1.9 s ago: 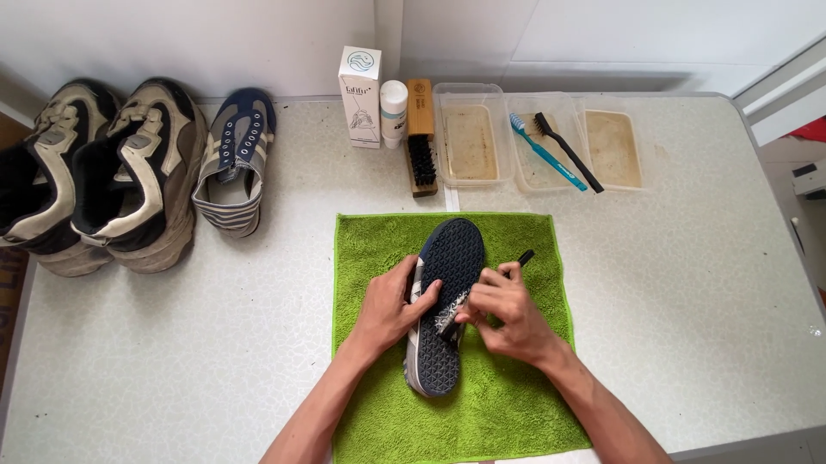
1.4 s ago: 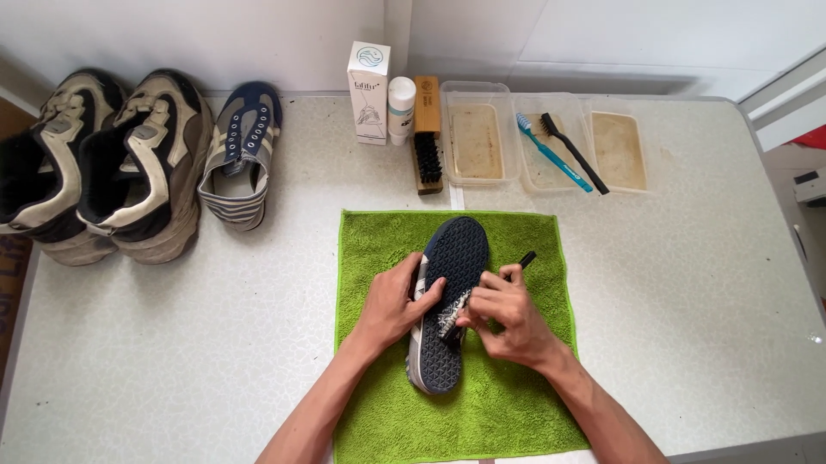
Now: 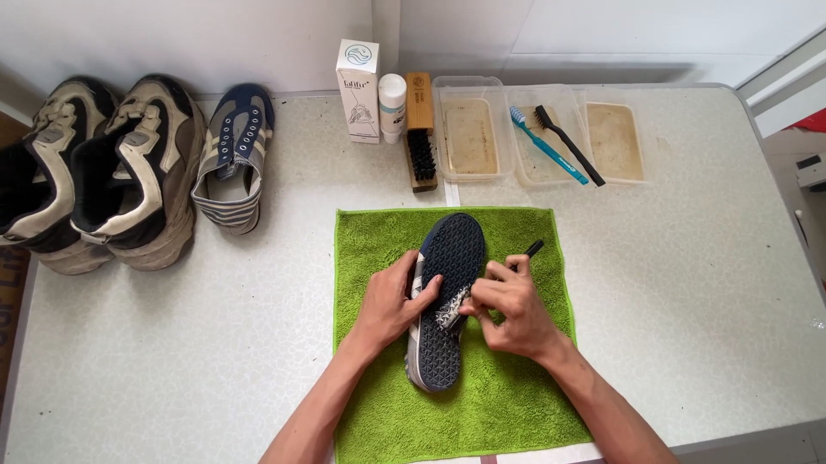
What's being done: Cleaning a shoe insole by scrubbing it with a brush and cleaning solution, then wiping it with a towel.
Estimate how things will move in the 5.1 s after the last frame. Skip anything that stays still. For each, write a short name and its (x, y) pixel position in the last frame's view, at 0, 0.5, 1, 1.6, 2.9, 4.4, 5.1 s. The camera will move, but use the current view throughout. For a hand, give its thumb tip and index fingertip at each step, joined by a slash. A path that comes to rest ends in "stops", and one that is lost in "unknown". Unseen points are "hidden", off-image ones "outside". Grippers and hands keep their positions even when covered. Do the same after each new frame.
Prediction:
black toothbrush-style brush: (494, 284) (504, 278) (502, 282) (588, 282) (505, 292) (565, 301) (535, 288)
green towel: (454, 331) (454, 331) (454, 331) (454, 331) (432, 335) (455, 330) (454, 333)
right hand: (457, 306)/(483, 315) (463, 297)/(487, 308) (459, 298)/(485, 310) (538, 270)/(568, 269) (477, 280)/(479, 279) (543, 312)/(534, 309) (507, 281)/(495, 258)

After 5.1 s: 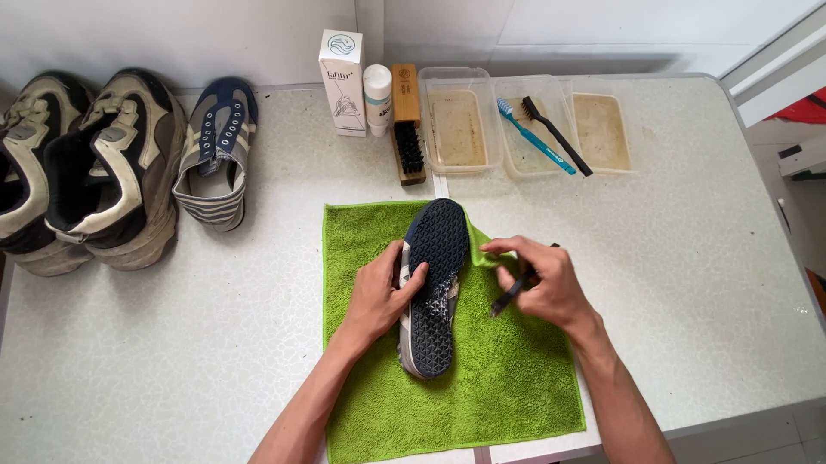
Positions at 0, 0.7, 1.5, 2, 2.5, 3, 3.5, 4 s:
navy and grey sneaker: (431, 286) (420, 280) (418, 280) (418, 280) (420, 280) (418, 280) stops
black toothbrush-style brush: (524, 280) (566, 243) (518, 264) (552, 254) (615, 143) (610, 147) (616, 150) (616, 150)
left hand: (426, 269)/(414, 256) (414, 260)/(405, 247) (408, 259)/(396, 249) (407, 265)/(395, 249) (408, 264)/(397, 249) (407, 263)/(397, 248) (350, 257)/(302, 235) (361, 251)/(356, 264)
right hand: (496, 273)/(484, 250) (544, 216)/(550, 208) (492, 274)/(489, 282) (531, 252)/(524, 243) (614, 149)/(607, 133) (598, 146)/(613, 121) (449, 247)/(458, 212) (436, 237)/(443, 213)

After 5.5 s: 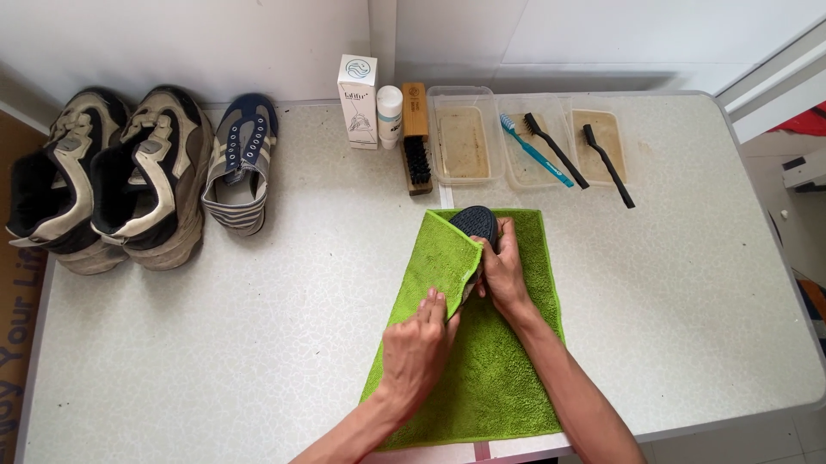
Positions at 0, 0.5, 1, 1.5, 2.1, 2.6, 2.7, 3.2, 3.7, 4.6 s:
navy and grey sneaker: (466, 278) (469, 282) (468, 287) (471, 287) (466, 292) (466, 293) (454, 286) (450, 290) (453, 299) (433, 309)
left hand: (458, 315)/(441, 296) (473, 318)/(462, 259) (458, 371)/(453, 298) (472, 328)/(469, 269) (451, 360)/(446, 304) (459, 301)/(444, 297) (433, 285)/(427, 288) (346, 258)/(339, 250) (473, 310)/(429, 235) (428, 276)/(430, 250)

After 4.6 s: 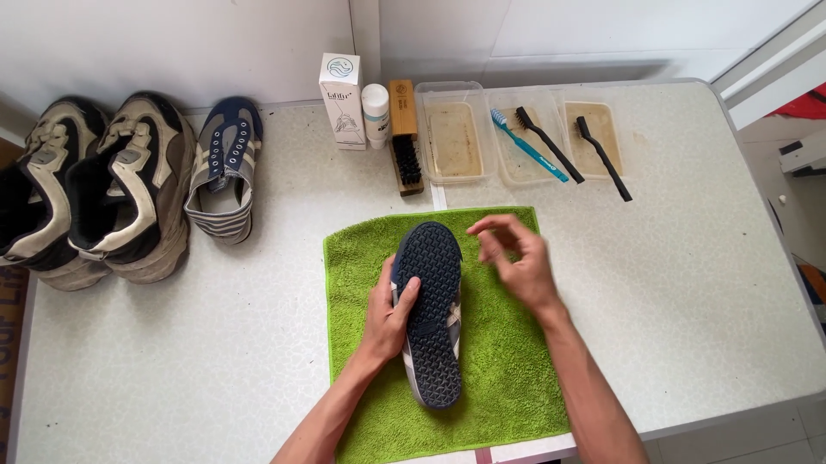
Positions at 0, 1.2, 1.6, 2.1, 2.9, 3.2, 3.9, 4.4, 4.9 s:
black toothbrush-style brush: (604, 157) (626, 146) (602, 160) (500, 164) (492, 224) (492, 222) (492, 220) (539, 217) (488, 258)
left hand: (424, 280)/(425, 253) (408, 272)/(425, 259) (400, 268)/(422, 262) (368, 274)/(417, 266) (427, 295)/(411, 260) (432, 298)/(419, 262) (434, 301)/(423, 266) (417, 290)/(416, 259) (382, 261)/(429, 258)
right hand: (479, 237)/(473, 230) (624, 193)/(632, 160) (615, 206)/(615, 177) (499, 171)/(496, 165) (468, 240)/(468, 223) (443, 245)/(436, 234) (443, 236)/(451, 243) (487, 222)/(498, 220) (450, 282)/(452, 275)

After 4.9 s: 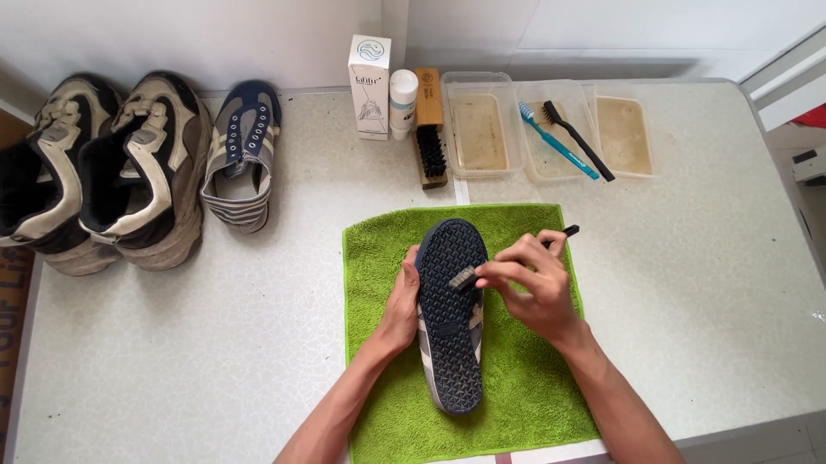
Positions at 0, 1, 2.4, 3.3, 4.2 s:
black toothbrush-style brush: (515, 255) (482, 297) (487, 289) (481, 290) (489, 285)
left hand: (404, 255)/(451, 254) (441, 267)/(433, 257) (430, 259)/(413, 231) (432, 266)/(422, 226) (430, 262)/(423, 226)
right hand: (474, 279)/(477, 271) (442, 326)/(468, 332) (441, 304)/(462, 317) (444, 311)/(469, 320) (447, 303)/(469, 312)

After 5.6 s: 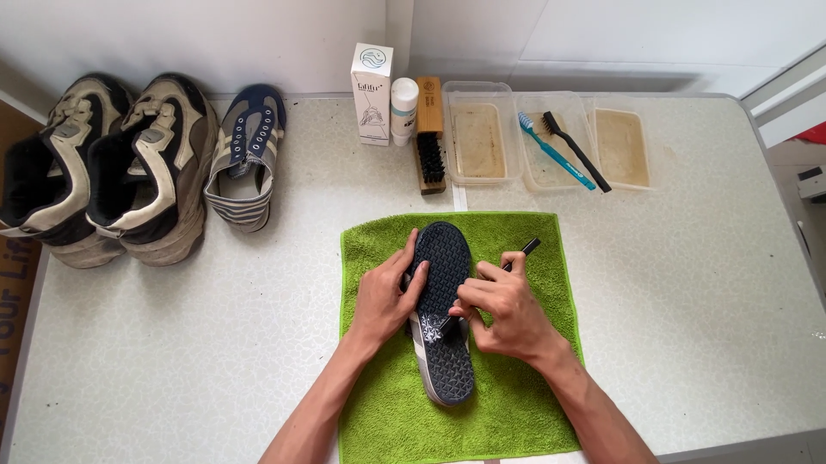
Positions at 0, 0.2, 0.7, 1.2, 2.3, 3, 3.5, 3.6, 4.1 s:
right hand: (451, 305)/(474, 317) (449, 303)/(471, 315) (443, 307)/(467, 318) (439, 312)/(461, 321) (438, 301)/(457, 315) stops

